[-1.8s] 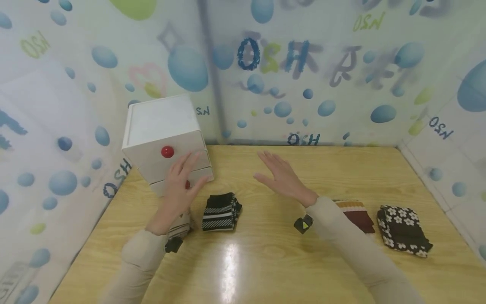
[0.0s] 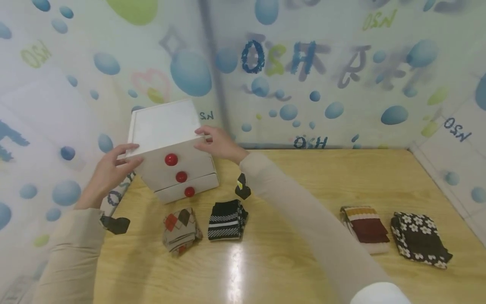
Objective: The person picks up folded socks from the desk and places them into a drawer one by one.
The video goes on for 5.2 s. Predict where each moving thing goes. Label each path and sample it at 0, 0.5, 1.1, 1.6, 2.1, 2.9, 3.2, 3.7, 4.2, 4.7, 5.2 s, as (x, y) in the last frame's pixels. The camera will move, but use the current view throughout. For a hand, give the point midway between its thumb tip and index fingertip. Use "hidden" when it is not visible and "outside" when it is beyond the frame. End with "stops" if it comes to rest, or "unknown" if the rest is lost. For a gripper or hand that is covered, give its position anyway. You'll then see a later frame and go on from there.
white three-drawer cabinet: (171, 149) (171, 148) (176, 148) (188, 148) (203, 148) (235, 146) (247, 146) (266, 145) (280, 143) (287, 143) (289, 142)
white drawer with red knob: (172, 160) (172, 160) (177, 159) (189, 160) (205, 161) (238, 160) (250, 160) (268, 159) (282, 157) (289, 157) (291, 156)
left hand: (133, 150) (135, 150) (143, 151) (156, 152) (171, 152) (206, 148) (219, 148) (238, 145) (252, 143) (259, 142) (260, 142)
right hand: (191, 138) (191, 139) (197, 139) (210, 141) (227, 143) (261, 144) (275, 144) (295, 144) (310, 144) (317, 144) (319, 143)

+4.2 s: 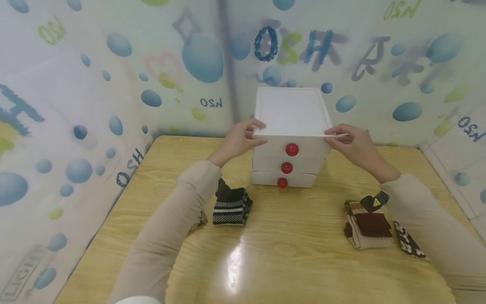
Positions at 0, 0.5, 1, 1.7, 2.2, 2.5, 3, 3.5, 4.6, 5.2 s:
white three-drawer cabinet: (290, 135) (298, 135) (300, 134) stops
white drawer with red knob: (292, 149) (299, 149) (301, 148) stops
left hand: (262, 134) (269, 133) (270, 133) (272, 131) (273, 131) (273, 130) (273, 130) (273, 130) (297, 152) (301, 147)
right hand: (322, 138) (329, 138) (331, 137) (332, 135) (329, 131) stops

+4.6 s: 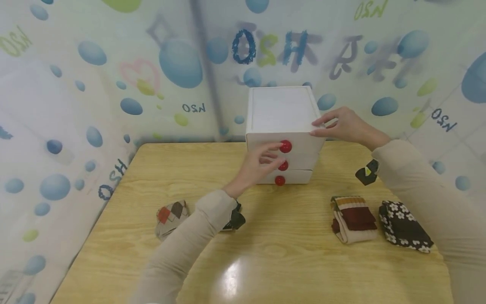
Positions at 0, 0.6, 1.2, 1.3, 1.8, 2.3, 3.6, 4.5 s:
white drawer with red knob: (286, 146) (286, 146) (285, 147) (285, 146) (285, 147) (286, 146) (287, 151) (289, 161)
left hand: (279, 153) (283, 147) (283, 147) (283, 147) (283, 147) (283, 147) (284, 157) (288, 184)

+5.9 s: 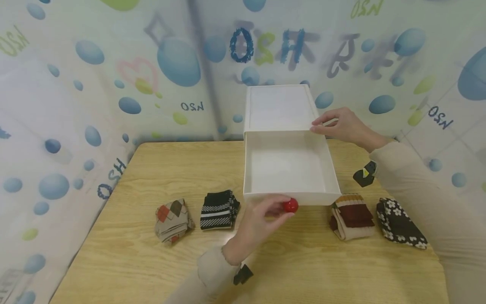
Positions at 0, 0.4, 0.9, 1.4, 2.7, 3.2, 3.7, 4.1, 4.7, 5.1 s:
left hand: (289, 208) (288, 208) (270, 214) (216, 210) (160, 198) (161, 204) (161, 208) stops

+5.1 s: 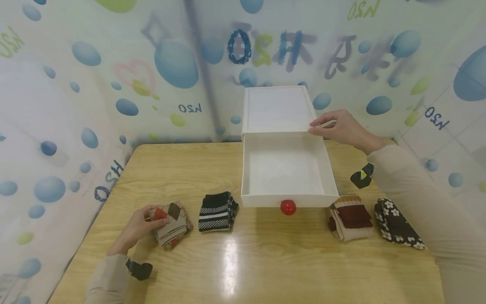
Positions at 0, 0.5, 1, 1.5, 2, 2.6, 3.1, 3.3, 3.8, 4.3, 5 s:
folded beige argyle socks: (172, 224) (171, 224) (169, 217) (169, 203) (178, 191) (206, 169) (240, 149) (255, 142) (284, 153) (304, 163) (308, 167)
left hand: (161, 213) (161, 211) (159, 205) (158, 192) (167, 177) (195, 152) (233, 131) (248, 126) (283, 137) (303, 147) (305, 153)

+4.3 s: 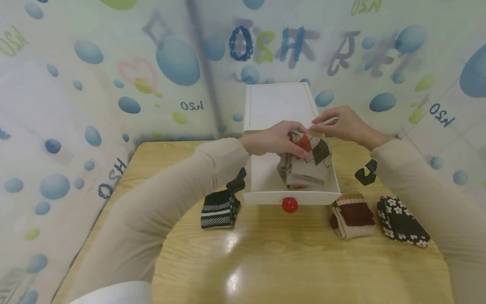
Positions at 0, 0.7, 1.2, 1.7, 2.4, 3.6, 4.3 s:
folded beige argyle socks: (306, 161) (310, 165) (310, 166) (309, 169) stops
left hand: (305, 145) (307, 151) (306, 154) (306, 155) (304, 145) (290, 132) (224, 150)

